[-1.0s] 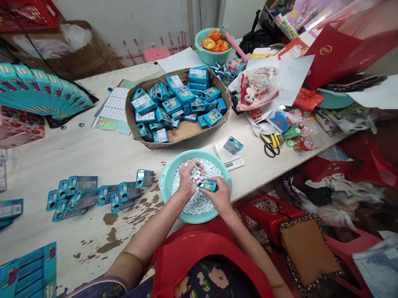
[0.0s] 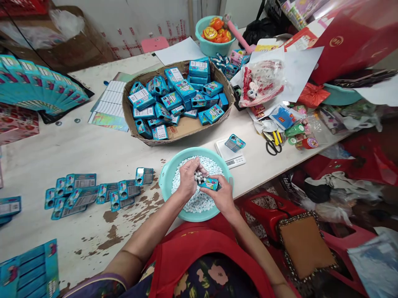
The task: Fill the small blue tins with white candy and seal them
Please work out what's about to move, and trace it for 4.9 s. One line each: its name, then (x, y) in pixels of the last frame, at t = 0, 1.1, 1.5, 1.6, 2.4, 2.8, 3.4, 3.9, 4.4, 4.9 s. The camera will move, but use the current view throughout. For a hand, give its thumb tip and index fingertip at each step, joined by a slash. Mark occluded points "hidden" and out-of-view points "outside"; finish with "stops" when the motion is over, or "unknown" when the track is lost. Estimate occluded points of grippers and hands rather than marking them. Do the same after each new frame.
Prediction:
small blue candy tin: (210, 184) (217, 185) (223, 185) (220, 186) (212, 188) (214, 186) (214, 186) (217, 185) (258, 178) (245, 171)
left hand: (198, 158)/(201, 167) (206, 169)/(204, 166) (204, 179)/(201, 182) (200, 174)/(198, 179) (207, 169)/(206, 173) (207, 166)/(206, 170) (204, 162)/(205, 168) (209, 165)/(209, 170) (200, 168)/(197, 175) (205, 169)/(201, 174)
right hand: (201, 188)/(208, 178) (212, 190)/(220, 180) (218, 190)/(224, 181) (215, 190)/(222, 181) (204, 192)/(210, 182) (204, 191)/(211, 182) (205, 190)/(211, 181) (209, 190)/(214, 181) (250, 180)/(257, 176) (245, 165)/(256, 157)

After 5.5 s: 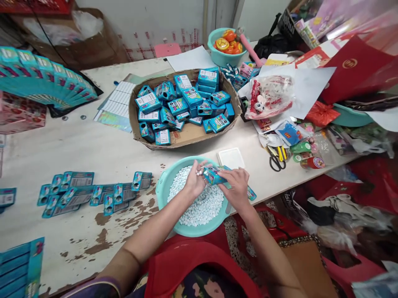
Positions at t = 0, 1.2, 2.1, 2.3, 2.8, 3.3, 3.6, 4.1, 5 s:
small blue candy tin: (213, 175) (237, 158) (237, 158) (237, 156) (219, 173) (240, 159) (239, 159) (241, 158) (142, 206)
small blue candy tin: (250, 193) (250, 193) (250, 193) (250, 193) (250, 193) (250, 193) (250, 193) (250, 193) (245, 165)
left hand: (197, 160)/(206, 162) (198, 174)/(202, 177) (197, 178)/(199, 179) (199, 175)/(202, 178) (208, 166)/(209, 168) (205, 194)/(206, 186) (202, 192)/(203, 186) (223, 161)/(225, 154) (137, 211)/(134, 205)
right hand: (221, 182)/(219, 175) (236, 163)/(243, 158) (240, 164)/(246, 157) (234, 160)/(239, 154) (225, 179)/(215, 171) (238, 161)/(243, 157) (244, 163)/(250, 155) (273, 202)/(273, 200) (243, 169)/(248, 164)

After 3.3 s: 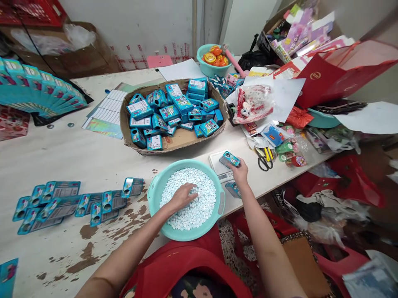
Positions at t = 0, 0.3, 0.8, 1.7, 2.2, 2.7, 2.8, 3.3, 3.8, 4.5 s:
small blue candy tin: (229, 160) (229, 160) (230, 158) (133, 213) (126, 214) stops
small blue candy tin: (233, 190) (233, 190) (233, 190) (235, 165) (228, 160) (228, 160) (228, 160) (228, 160) (207, 185) (129, 228)
left hand: (198, 196)/(199, 187) (195, 194)/(196, 188) (214, 162)/(216, 155) (129, 218)/(125, 213) (158, 208)/(159, 201) (190, 201)/(191, 199) (190, 203)/(191, 200) (188, 190)/(187, 192) (196, 186)/(198, 179) (126, 235)/(120, 232)
right hand: (228, 162)/(233, 158) (233, 163)/(240, 156) (263, 200)/(264, 198) (233, 169)/(238, 165) (251, 172)/(252, 169) (249, 175)/(250, 174) (246, 172)/(247, 170) (227, 162)/(232, 157) (204, 190)/(206, 179) (146, 193)/(131, 171)

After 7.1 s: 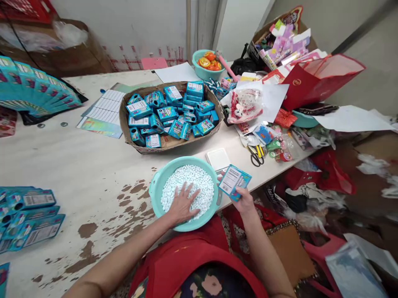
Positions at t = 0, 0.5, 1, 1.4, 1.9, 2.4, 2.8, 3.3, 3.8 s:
small blue candy tin: (234, 182) (235, 211) (213, 207) (207, 203) (202, 199) (204, 197) (203, 194) (205, 196) (207, 194)
left hand: (198, 209)/(201, 191) (195, 187)/(197, 180) (189, 183)/(192, 184) (189, 175)/(191, 179) (196, 175)/(196, 178) (199, 172)/(200, 177) (196, 170)/(199, 178) (190, 167)/(195, 176) (198, 195)/(197, 191)
right hand: (234, 187)/(227, 175) (236, 210)/(236, 202) (209, 208)/(214, 198) (202, 206)/(206, 197) (198, 203)/(201, 194) (198, 199)/(202, 190) (198, 198)/(202, 189) (200, 201)/(204, 190) (204, 199)/(209, 189)

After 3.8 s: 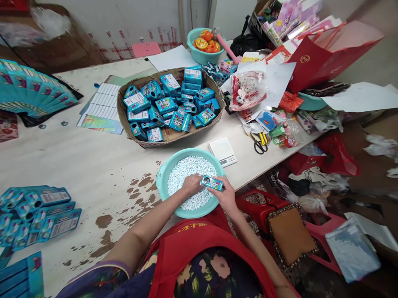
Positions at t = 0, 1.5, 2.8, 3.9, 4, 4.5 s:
small blue candy tin: (212, 183) (205, 182) (207, 177) (227, 144) stops
small blue candy tin: (187, 123) (187, 123) (187, 123) (212, 194) (213, 195) (233, 197)
left hand: (203, 184)/(202, 180) (200, 163)/(199, 167) (188, 154)/(190, 158) (206, 190)/(210, 194) (206, 191)/(209, 195) (194, 188)/(196, 188)
right hand: (209, 188)/(214, 178) (199, 187)/(203, 178) (204, 182)/(207, 171) (231, 188)/(213, 170) (231, 195)/(216, 174) (241, 194)/(238, 187)

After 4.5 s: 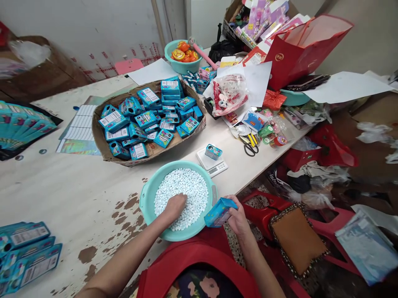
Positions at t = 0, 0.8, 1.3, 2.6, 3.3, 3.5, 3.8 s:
small blue candy tin: (213, 151) (213, 151) (213, 151) (48, 239) (44, 243) stops
small blue candy tin: (220, 213) (238, 208) (237, 206) (208, 210) (226, 184) (227, 187) (228, 189)
left hand: (184, 204)/(186, 203) (210, 145)/(211, 143) (190, 166)/(190, 168) (63, 224)/(30, 234) (198, 215)/(206, 204) (195, 197)/(201, 188) (187, 187)/(184, 175)
right hand: (229, 208)/(228, 199) (246, 205)/(244, 199) (244, 203)/(243, 198) (214, 204)/(217, 195) (230, 180)/(229, 181) (231, 180)/(231, 180) (225, 187)/(234, 177)

